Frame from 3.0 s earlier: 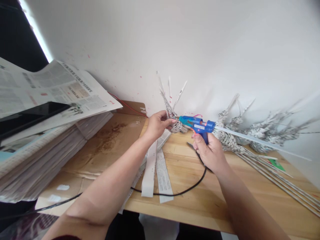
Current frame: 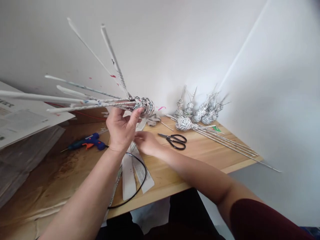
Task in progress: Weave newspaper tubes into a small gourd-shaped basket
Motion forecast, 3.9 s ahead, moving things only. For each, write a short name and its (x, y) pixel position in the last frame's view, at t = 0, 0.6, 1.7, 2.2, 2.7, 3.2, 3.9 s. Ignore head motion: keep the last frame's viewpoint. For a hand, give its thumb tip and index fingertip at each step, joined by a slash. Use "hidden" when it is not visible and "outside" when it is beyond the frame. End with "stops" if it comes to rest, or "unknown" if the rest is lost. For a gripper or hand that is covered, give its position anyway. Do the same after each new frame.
small woven newspaper basket with upright spokes: (143, 107) (157, 134) (157, 138) stops
woven newspaper gourd with long tube ends: (185, 123) (179, 124) (171, 116) (177, 119) stops
short rolled newspaper tube: hidden hidden hidden hidden (205, 122) (177, 114) (178, 118)
left hand: (142, 108)/(133, 106) (161, 130)/(156, 127) (162, 135)/(156, 132) (163, 135)/(157, 133) stops
right hand: (134, 134)/(135, 132) (183, 116)/(184, 115) (207, 127)/(206, 127) (207, 128)/(207, 128) (202, 120)/(200, 119) (179, 104)/(178, 111) (181, 112)/(180, 118)

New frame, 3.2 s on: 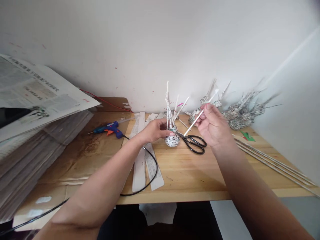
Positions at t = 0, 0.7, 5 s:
short rolled newspaper tube: (201, 113) (200, 118) (193, 121)
right hand: (206, 101)/(202, 110) (206, 111)/(203, 118) (184, 122)/(185, 126)

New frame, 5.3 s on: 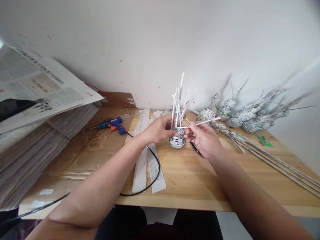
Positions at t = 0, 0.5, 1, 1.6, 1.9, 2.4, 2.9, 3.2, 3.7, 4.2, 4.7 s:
left hand: (181, 137)/(178, 128) (179, 137)/(178, 129) (180, 135)/(179, 129) (179, 133)/(177, 130) (178, 134)/(175, 131) (179, 135)/(176, 131) (179, 136)/(177, 130) (179, 134)/(179, 130) (181, 143)/(184, 129) (179, 140)/(182, 128) (175, 141)/(182, 124)
right hand: (190, 122)/(189, 128) (184, 126)/(187, 130) (186, 125)/(187, 131) (185, 126)/(186, 130) (184, 126)/(185, 131) (184, 126)/(184, 131) (183, 126)/(184, 131) (184, 126)/(185, 130) (183, 127)/(186, 131) (185, 127)/(184, 127) (182, 128)/(183, 128)

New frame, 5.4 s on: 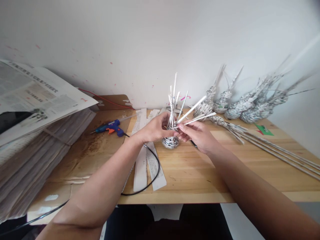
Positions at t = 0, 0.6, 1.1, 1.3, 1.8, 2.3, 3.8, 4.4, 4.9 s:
short rolled newspaper tube: (195, 120) (193, 120) (194, 120) (195, 120) (201, 121) (197, 111) (193, 118) (201, 121) (204, 123)
left hand: (180, 137)/(176, 122) (177, 136)/(177, 122) (182, 132)/(179, 121) (179, 130)/(178, 122) (174, 128)/(173, 119) (180, 131)/(182, 118) (182, 134)/(179, 122) (183, 134)/(180, 123) (186, 131)/(181, 124)
right hand: (178, 124)/(178, 128) (177, 124)/(180, 126) (176, 124)/(183, 127) (176, 124)/(184, 127) (179, 130)/(177, 127) (182, 126)/(178, 122) (184, 127)/(179, 128) (181, 126)/(183, 126) (182, 125)/(181, 128)

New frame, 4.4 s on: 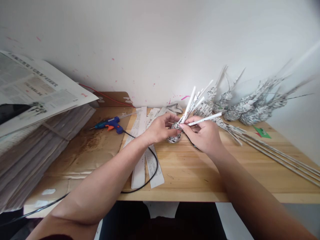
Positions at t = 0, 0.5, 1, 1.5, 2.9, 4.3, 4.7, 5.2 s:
small woven newspaper basket with upright spokes: (174, 134) (174, 134) (173, 133) (174, 133) (175, 137) (175, 143) (176, 140) (174, 138)
short rolled newspaper tube: (201, 121) (204, 123) (199, 114) (191, 116) (194, 119) (160, 137) (168, 145) (179, 155)
left hand: (182, 133)/(180, 122) (185, 131)/(181, 123) (182, 126)/(178, 120) (180, 126)/(178, 119) (178, 130)/(177, 119) (177, 135)/(181, 121) (177, 130)/(180, 118) (180, 132)/(181, 119)
right hand: (181, 125)/(183, 126) (182, 124)/(181, 127) (183, 123)/(181, 121) (181, 127)/(182, 124) (181, 131)/(175, 127) (179, 135)/(173, 127) (182, 131)/(180, 128) (178, 132)/(176, 129)

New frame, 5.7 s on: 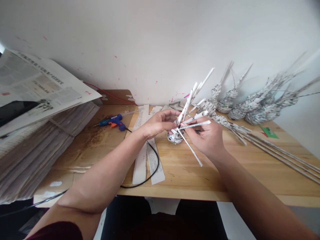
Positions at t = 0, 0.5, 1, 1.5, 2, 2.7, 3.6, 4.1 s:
short rolled newspaper tube: (195, 125) (201, 116) (201, 110) (207, 113) (208, 121) (208, 111) (215, 126) (208, 129)
left hand: (180, 127)/(182, 117) (181, 126)/(178, 118) (183, 124)/(178, 120) (184, 128)/(180, 124) (184, 131)/(181, 126) (183, 132)/(183, 129) (182, 131)/(183, 129) (180, 127)/(181, 125)
right hand: (184, 125)/(185, 126) (182, 124)/(188, 125) (184, 123)/(185, 120) (184, 124)/(186, 123) (183, 125)/(185, 126) (188, 117)/(192, 122) (190, 120)/(194, 114) (188, 124)/(182, 121)

